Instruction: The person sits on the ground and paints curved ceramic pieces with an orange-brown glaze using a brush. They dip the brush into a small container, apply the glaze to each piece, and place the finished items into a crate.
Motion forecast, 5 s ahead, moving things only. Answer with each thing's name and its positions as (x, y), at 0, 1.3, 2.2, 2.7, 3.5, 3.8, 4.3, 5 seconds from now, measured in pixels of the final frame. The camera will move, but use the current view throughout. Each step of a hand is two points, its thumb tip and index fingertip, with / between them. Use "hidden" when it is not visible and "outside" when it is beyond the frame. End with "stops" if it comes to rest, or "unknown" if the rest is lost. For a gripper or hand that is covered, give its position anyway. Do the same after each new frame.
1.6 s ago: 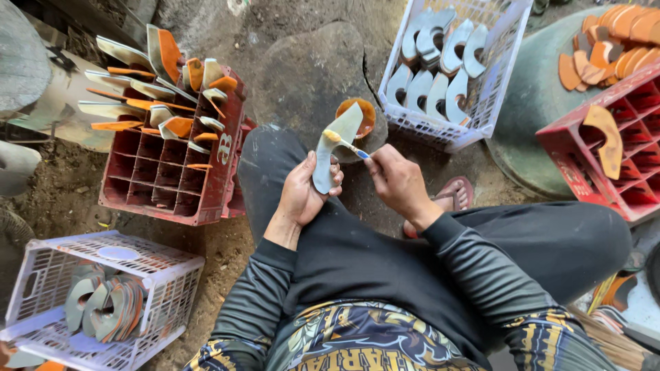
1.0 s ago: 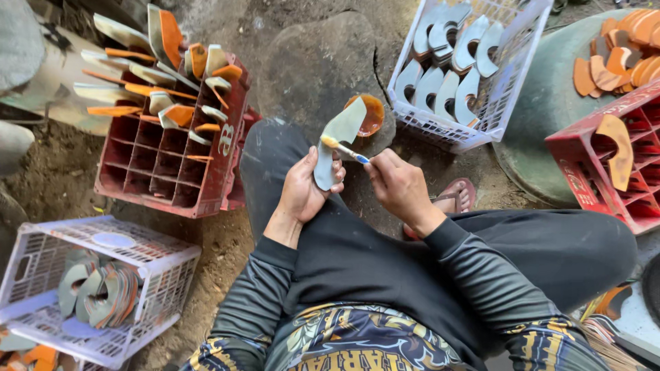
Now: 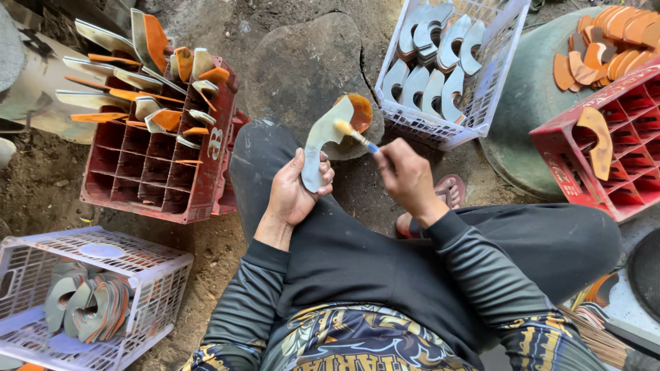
curved pale gray piece: (319, 137) (319, 141) (312, 151) (325, 171) (329, 177) (329, 178) (302, 157) (297, 151)
blue and white toothbrush: (362, 140) (358, 137) (370, 144) (382, 139) (381, 135) (381, 135) (374, 125) (376, 123)
left hand: (296, 148)/(321, 155) (298, 150)/(323, 159) (328, 179)/(337, 148) (310, 182)/(318, 139) (315, 186)/(318, 153) (317, 188)/(319, 157) (301, 172)/(281, 141) (295, 165)/(277, 136)
right hand: (377, 154)/(383, 155) (375, 150)/(384, 153) (363, 169)/(362, 178) (381, 168)/(380, 175) (381, 161)/(382, 172) (382, 159)/(385, 174) (385, 137)/(393, 138) (396, 123)/(405, 129)

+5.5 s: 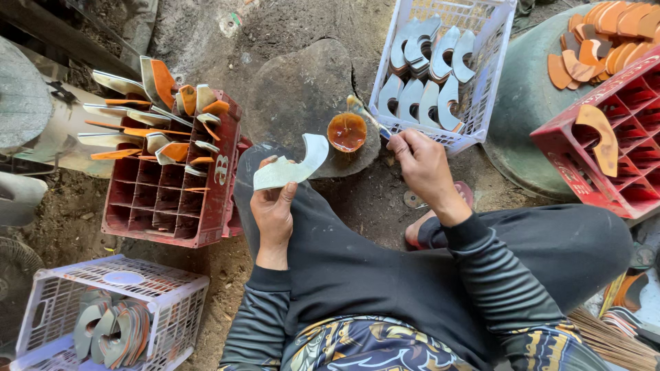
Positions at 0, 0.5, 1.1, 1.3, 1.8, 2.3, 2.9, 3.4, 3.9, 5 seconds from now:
blue and white toothbrush: (376, 124) (373, 141) (377, 140) (381, 140) (356, 150) (336, 180) (344, 170) (354, 150) (344, 165) (357, 157)
right hand: (391, 141)/(394, 146) (389, 144)/(395, 150) (393, 146)/(395, 148) (393, 144)/(397, 144) (363, 171)/(366, 168) (359, 188)/(360, 182) (361, 188)/(363, 184) (367, 168)/(370, 166) (359, 180)/(362, 175) (368, 175)/(372, 172)

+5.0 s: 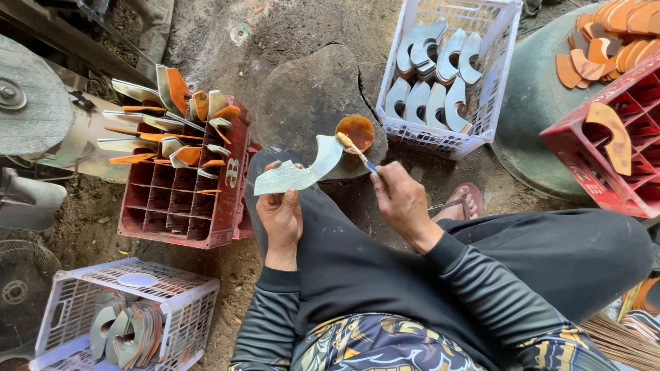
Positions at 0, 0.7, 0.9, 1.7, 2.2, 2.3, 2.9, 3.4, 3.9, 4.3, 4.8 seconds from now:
curved pale gray piece: (303, 177) (303, 174) (300, 174) (300, 173) (296, 173) (300, 176) (300, 174) (307, 176) (301, 176) (309, 177) (320, 178)
blue and white toothbrush: (363, 158) (349, 170) (347, 174) (333, 189) (351, 167) (366, 149) (341, 181) (354, 159) (370, 147) (360, 151) (397, 133)
left hand: (295, 188)/(279, 161) (296, 186)/(279, 159) (293, 188)/(278, 161) (293, 186)/(277, 159) (286, 187)/(272, 160) (290, 187)/(275, 160) (291, 187)/(277, 160) (299, 189)/(284, 161) (290, 187)/(277, 160) (298, 191)/(286, 162) (317, 192)/(298, 164)
right hand: (373, 175)/(378, 173) (361, 187)/(364, 182) (360, 192)/(363, 187) (351, 203)/(351, 195) (364, 183)/(366, 178) (376, 166)/(381, 162) (356, 197)/(359, 191) (366, 177)/(371, 173) (380, 164)/(383, 160) (373, 166)/(377, 163) (396, 143)/(402, 145)

